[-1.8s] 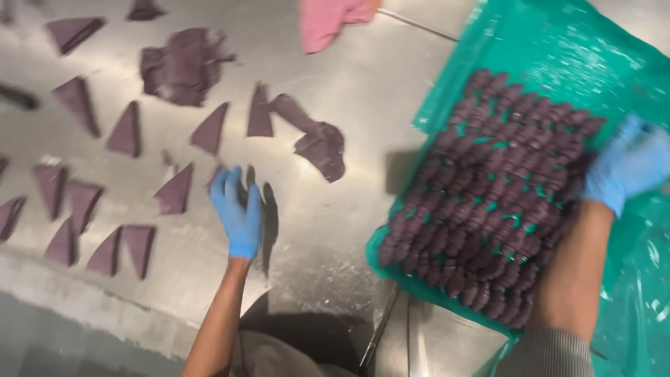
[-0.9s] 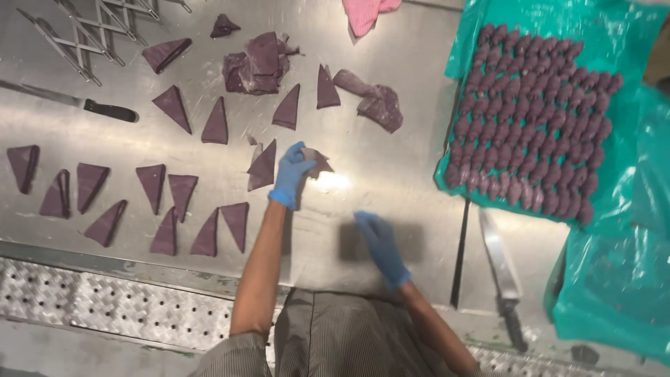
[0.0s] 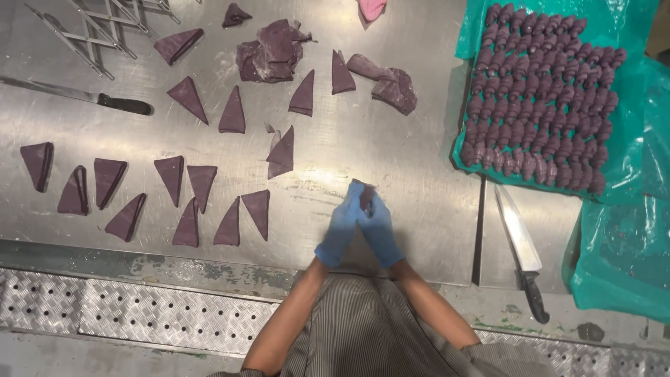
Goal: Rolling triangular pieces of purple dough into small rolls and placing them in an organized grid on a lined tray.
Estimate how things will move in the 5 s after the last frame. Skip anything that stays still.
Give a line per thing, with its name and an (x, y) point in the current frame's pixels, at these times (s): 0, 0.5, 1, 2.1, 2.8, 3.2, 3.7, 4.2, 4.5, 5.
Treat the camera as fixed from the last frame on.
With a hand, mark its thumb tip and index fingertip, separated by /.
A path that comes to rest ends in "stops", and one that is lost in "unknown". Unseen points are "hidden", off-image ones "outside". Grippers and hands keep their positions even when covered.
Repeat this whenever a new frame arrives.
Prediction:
small purple dough offcut: (365, 196) (413, 65) hidden hidden hidden hidden hidden hidden hidden hidden
small purple dough offcut: (368, 196) (416, 65) hidden hidden hidden hidden hidden hidden hidden hidden
long ragged purple dough scrap: (390, 86) (390, 86) (399, 77) (274, 11) hidden hidden hidden hidden hidden hidden
small dark purple dough scrap: (236, 16) (236, 16) (236, 16) outside hidden hidden hidden hidden hidden hidden
purple dough triangle: (341, 75) (341, 75) (341, 75) (341, 75) (349, 49) (359, 80) (377, 145) (384, 175) (393, 182) (369, 191)
left hand: (355, 201)/(360, 189) (294, 188)/(294, 175) (179, 47)/(168, 34) (255, 12)/outside (289, 37)/(287, 4) (309, 67)/(298, 34) (298, 96)/(306, 81) (286, 55)/(279, 27) (298, 48)/(276, 24) (368, 198)/(370, 174)
right hand: (358, 203)/(360, 196) (407, 81)/(419, 67) (395, 75)/(422, 80) (275, 28)/(275, 18) (334, 51)/(360, 37) (359, 87)/(370, 85) (377, 148)/(381, 144) (386, 189)/(393, 180) (394, 191)/(407, 179) (372, 199)/(379, 176)

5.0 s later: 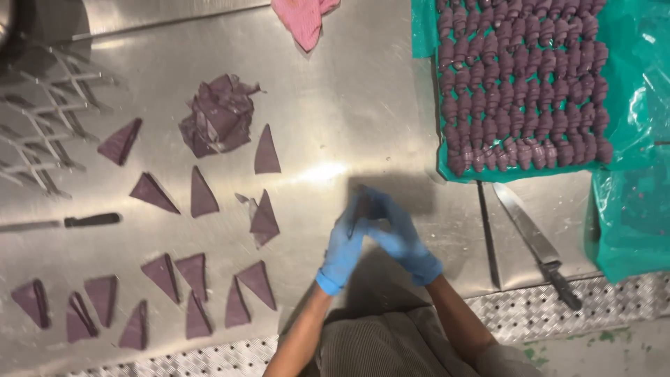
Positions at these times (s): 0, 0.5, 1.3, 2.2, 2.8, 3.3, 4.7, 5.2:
purple dough triangle: (363, 207) (368, 238) (349, 247) (343, 243) (348, 253) (343, 254) (336, 237) (338, 240)
left hand: (364, 219)/(359, 191) (365, 246)/(364, 221) (335, 251)/(350, 240) (328, 259)/(333, 248) (348, 289)/(333, 277) (374, 298)/(351, 266) (344, 279)/(327, 246) (331, 276)/(335, 268)
right hand: (367, 221)/(368, 193) (378, 242)/(370, 228) (367, 250)/(366, 237) (350, 242)/(338, 238) (347, 246)/(341, 244) (340, 248)/(336, 247) (353, 286)/(346, 247) (366, 266)/(356, 259)

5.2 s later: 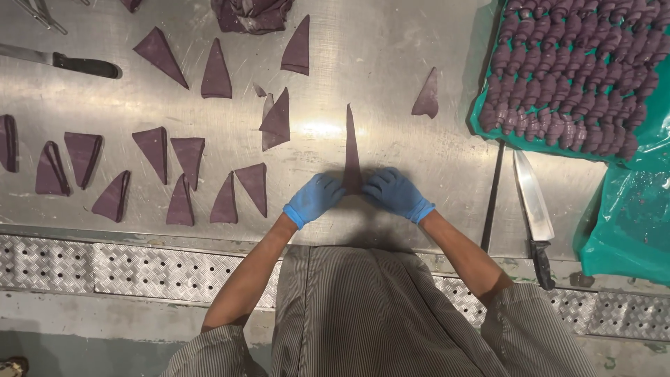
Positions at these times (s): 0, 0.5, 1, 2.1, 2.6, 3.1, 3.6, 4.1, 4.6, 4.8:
purple dough triangle: (352, 162) (348, 165) (349, 168) (349, 162) (348, 159) (346, 155) (353, 148) (372, 175) (378, 182) (374, 180)
left hand: (335, 196)/(342, 189) (345, 193)/(341, 179) (350, 203)/(342, 199) (349, 191)/(347, 181) (349, 183)/(346, 165) (352, 176)/(349, 150) (348, 148)/(355, 139) (361, 176)/(374, 159) (371, 184)/(373, 153) (371, 181)/(381, 160)
right hand: (372, 195)/(365, 185) (360, 197)/(360, 190) (358, 202)/(362, 191) (359, 189)/(356, 179) (356, 182)/(353, 169) (354, 174)/(352, 159) (364, 152)/(367, 112) (383, 176)/(378, 134) (390, 182)/(389, 137) (385, 182)/(384, 136)

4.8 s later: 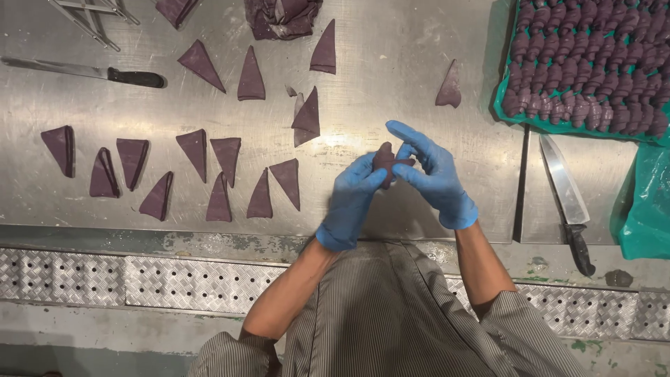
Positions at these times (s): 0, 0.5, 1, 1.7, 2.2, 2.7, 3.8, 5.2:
purple dough triangle: (385, 164) (390, 167) (453, 147) outside outside outside hidden hidden
purple dough triangle: (449, 87) (449, 87) (449, 87) (449, 87) (523, 39) outside (353, 177) (351, 163)
left hand: (382, 173)/(391, 154) (386, 173)/(394, 162) (423, 151)/(443, 134) (449, 107)/(429, 87) (449, 112)/(438, 102) (474, 117)/(465, 89) (384, 238)/(374, 209) (377, 236)/(369, 205)
right hand: (396, 173)/(393, 129) (405, 169)/(402, 127) (446, 158)/(444, 124) outside outside (498, 126)/(471, 136) (362, 182)/(361, 185) (378, 170)/(377, 156)

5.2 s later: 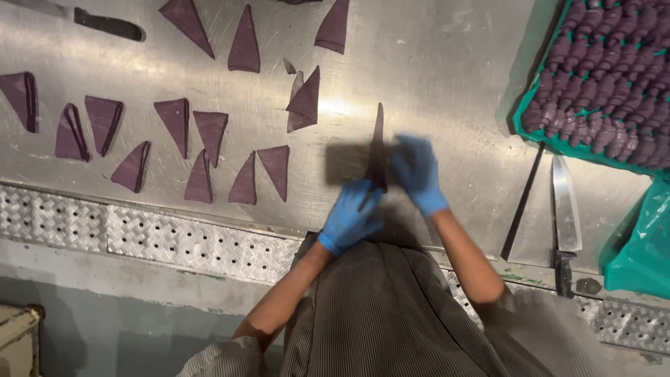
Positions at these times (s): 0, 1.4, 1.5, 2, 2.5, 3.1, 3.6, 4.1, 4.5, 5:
purple dough triangle: (377, 160) (366, 171) (367, 170) (367, 168) (369, 169) (369, 164) (368, 164) (369, 161) (371, 161) (386, 153)
left hand: (380, 223)/(376, 189) (354, 202)/(352, 191) (355, 205)/(352, 194) (364, 199)/(355, 187) (363, 198)/(358, 185) (365, 196)/(365, 182) (363, 187)/(365, 174) (365, 180)/(364, 162) (371, 175)/(375, 148) (376, 158)/(384, 146)
right hand: (394, 155)/(396, 138) (376, 204)/(378, 194) (373, 204)/(376, 193) (371, 197)/(381, 191) (372, 199)/(381, 185) (376, 194)/(375, 184) (373, 188)/(374, 174) (373, 180)/(376, 164) (375, 174)/(377, 158) (387, 158)/(394, 119)

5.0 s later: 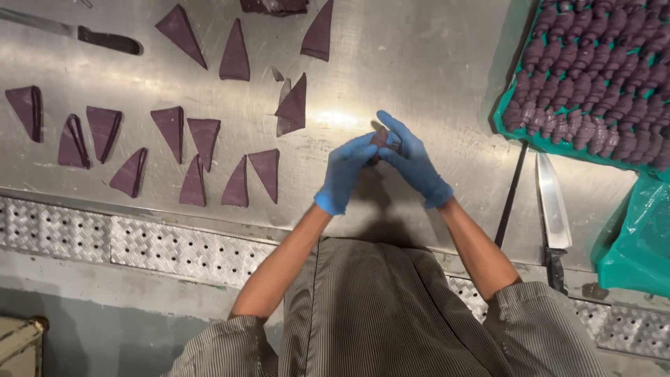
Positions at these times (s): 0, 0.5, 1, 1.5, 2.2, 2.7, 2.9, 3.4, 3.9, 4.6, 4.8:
purple dough triangle: (379, 142) (401, 157) (441, 155) (508, 126) outside outside outside outside outside hidden hidden
purple dough triangle: (317, 35) (317, 35) (317, 35) (317, 35) (317, 35) (317, 35) (317, 35) outside (378, 28) (398, 163) (377, 174)
purple dough triangle: hidden hidden hidden hidden hidden hidden hidden hidden hidden (394, 150) (426, 140)
left hand: (370, 150)/(378, 139) (393, 163)/(398, 140) (430, 161)/(436, 141) (474, 132)/(484, 119) (475, 69)/(474, 61) (434, 78)/(433, 78) (341, 70)/(323, 54) (299, 22)/(290, 26) (364, 81)/(364, 51) (368, 162)/(371, 134) (347, 171)/(353, 153)
right hand: (381, 149)/(386, 111) (412, 162)/(412, 122) (443, 160)/(449, 121) (489, 137)/(498, 101) outside outside outside (505, 145)/(517, 133) (371, 87)/(396, 47) (410, 142)/(396, 144) (449, 136)/(429, 144)

